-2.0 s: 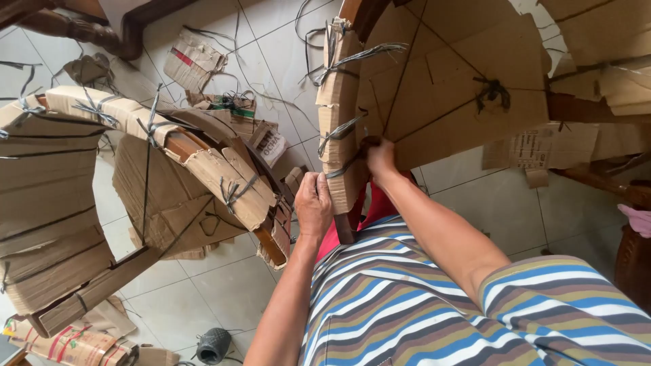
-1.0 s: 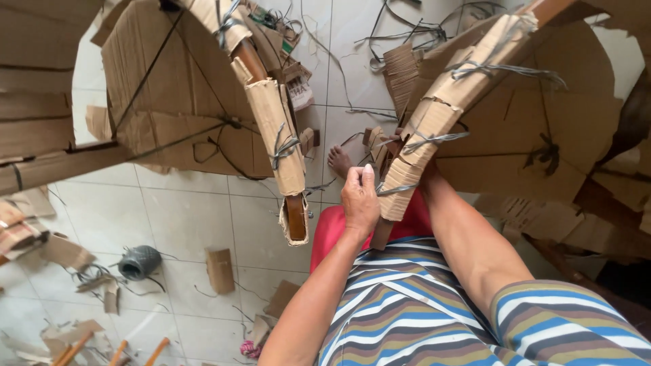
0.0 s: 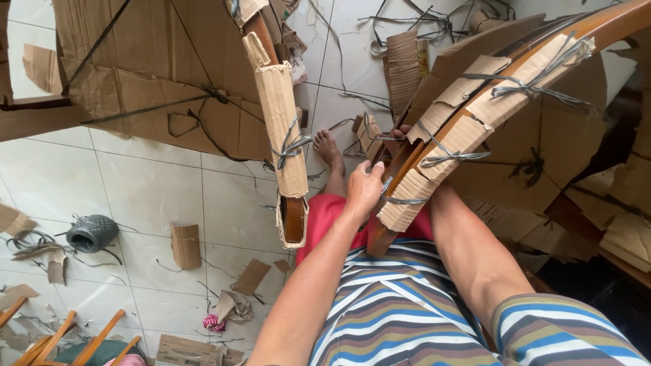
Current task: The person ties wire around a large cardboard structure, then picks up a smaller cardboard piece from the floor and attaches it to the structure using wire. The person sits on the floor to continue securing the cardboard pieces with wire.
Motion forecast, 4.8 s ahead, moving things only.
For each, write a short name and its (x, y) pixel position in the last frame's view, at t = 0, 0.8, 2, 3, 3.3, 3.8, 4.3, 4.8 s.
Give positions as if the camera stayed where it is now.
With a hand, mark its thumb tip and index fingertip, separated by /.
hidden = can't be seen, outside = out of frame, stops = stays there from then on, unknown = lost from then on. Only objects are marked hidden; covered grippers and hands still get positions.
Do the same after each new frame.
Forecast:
gray tying string: (397, 198) (389, 191) (424, 188) (452, 223) (434, 227) (434, 206) (425, 209) (424, 209)
left hand: (385, 163)/(372, 165) (372, 140)/(386, 145) (376, 179)/(385, 186) (441, 213)/(430, 215) (433, 225)/(448, 221) (437, 205)/(416, 205) (424, 198)/(424, 199) (422, 194)/(422, 195)
right hand: (427, 183)/(429, 172) (421, 154)/(425, 140) (450, 211)/(447, 212) (465, 247)/(455, 248) (448, 250)/(446, 250) (445, 219)/(443, 217) (450, 214)/(440, 220) (422, 247)/(459, 214)

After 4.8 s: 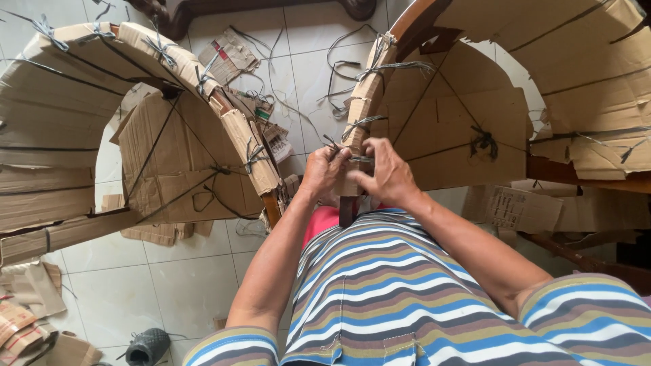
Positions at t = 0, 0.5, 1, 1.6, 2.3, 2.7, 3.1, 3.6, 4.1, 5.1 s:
gray tying string: (348, 156) (341, 159) (345, 172) (344, 172) (348, 169) (336, 164) (335, 165) (339, 169) stops
left hand: (347, 150)/(351, 153) (340, 156)/(343, 160) (352, 167)/(353, 169) (352, 167)/(351, 168) (342, 163)/(344, 163) (343, 160)/(343, 158) (336, 155)/(338, 148) (331, 146)/(317, 126) (348, 189)/(345, 169) (340, 175)/(338, 178)
right hand: (351, 177)/(365, 144) (342, 177)/(356, 158) (354, 174)/(355, 166) (357, 173)/(358, 185) (361, 164)/(360, 170) (354, 171)/(356, 152) (342, 171)/(351, 170) (349, 172)/(345, 169) (346, 172)/(349, 174) (353, 172)/(356, 164)

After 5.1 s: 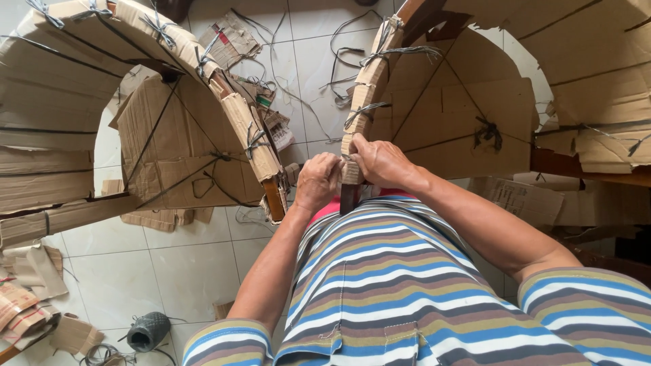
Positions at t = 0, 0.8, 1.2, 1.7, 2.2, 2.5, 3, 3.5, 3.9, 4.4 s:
gray tying string: (344, 159) (344, 156) (346, 153) (351, 146) (347, 147) (347, 148) (340, 143) (345, 135) (343, 135) (343, 143)
left hand: (341, 163)/(340, 166) (334, 153)/(332, 163) (335, 136)/(339, 148) (355, 160)/(355, 149) (353, 154)/(357, 151) (355, 153)/(358, 152) (352, 145)/(351, 144) (348, 151)/(334, 132) stops
right hand: (354, 160)/(358, 152) (355, 156)/(359, 157) (362, 156)/(360, 161) (357, 149)/(360, 154) (364, 144)/(352, 124) (356, 146)/(357, 147) (355, 153)/(355, 146) (350, 147)/(352, 145) (350, 144)/(350, 138) (351, 150)/(349, 147)

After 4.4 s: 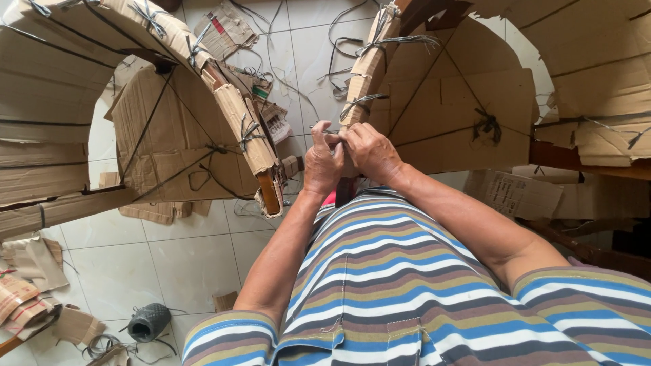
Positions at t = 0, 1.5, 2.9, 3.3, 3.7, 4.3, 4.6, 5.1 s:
cardboard-wrapped wooden chair: (485, 85) (485, 85) (485, 85) (517, 79) (524, 86) (490, 105) (477, 114) (519, 115)
gray tying string: (339, 135) (339, 146) (348, 142) (365, 134) stops
left hand: (340, 147)/(329, 123) (338, 145)/(339, 145) (334, 154)/(334, 153) (354, 144)/(342, 136) (355, 151)/(338, 146) (376, 159)/(358, 138) (360, 163)/(352, 151) (375, 169)/(368, 167)
right hand: (347, 142)/(345, 139) (343, 141)/(345, 142) (361, 136)/(364, 140) (394, 147)/(393, 146) (438, 193)/(437, 193) (411, 244)/(409, 244) (393, 268)/(391, 267) (416, 288)/(408, 289)

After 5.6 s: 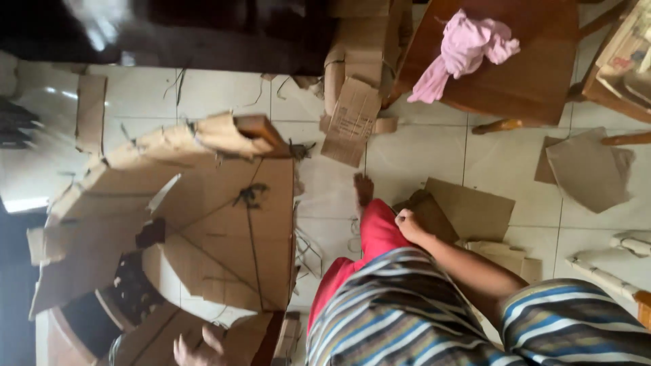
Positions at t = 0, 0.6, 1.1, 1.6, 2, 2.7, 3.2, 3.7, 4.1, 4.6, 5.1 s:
cardboard-wrapped wooden chair: (188, 239) (251, 120) (247, 119) (243, 118) (153, 160) (156, 229) (183, 284) (150, 302) (136, 312) stops
printed cardboard piece: (351, 122) (351, 122) (353, 115) (342, 120) (338, 78) (291, 40) (223, 45) (111, 218) (168, 190) (157, 237) (106, 260)
left hand: (208, 302)/(185, 296) (263, 84)/(266, 106) unknown
right hand: (398, 217)/(396, 220) (380, 123)/(379, 128) (364, 82)/(364, 72) (356, 95)/(359, 97) (356, 78)/(357, 79) (297, 2)/(301, 5) (203, 13)/(206, 15) (122, 210)/(110, 207) (139, 177)/(124, 191) (90, 176)/(114, 159) (28, 241)/outside

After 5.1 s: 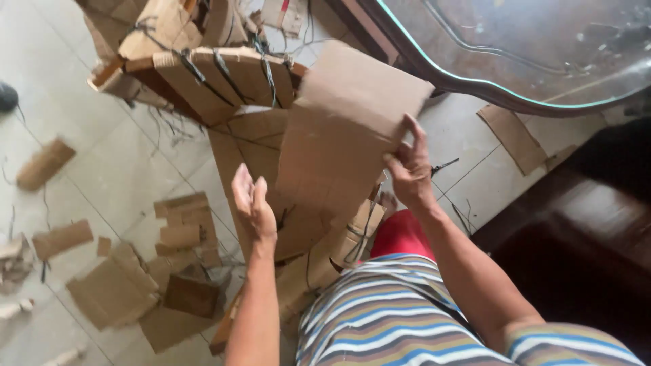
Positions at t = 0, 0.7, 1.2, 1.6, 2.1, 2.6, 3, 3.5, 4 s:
printed cardboard piece: (346, 132) (291, 119) (308, 122) (315, 102) (321, 66) (344, 54) (346, 85) (336, 77) (315, 85)
left hand: (265, 180)/(244, 164) (263, 154)/(258, 152) (275, 134)/(276, 130) (308, 95)/(279, 100) (298, 137)/(301, 142) (372, 117)/(348, 130) (378, 124)/(336, 110) (363, 97)/(335, 100) (364, 96)/(333, 85)
right hand: (384, 158)/(405, 118) (392, 90)/(372, 97) (395, 48)/(359, 67) (361, 96)/(365, 97) (344, 72)/(344, 73) (384, 56)/(389, 59) (379, 109)/(385, 110) (376, 91)/(384, 52) (329, 98)/(327, 64)

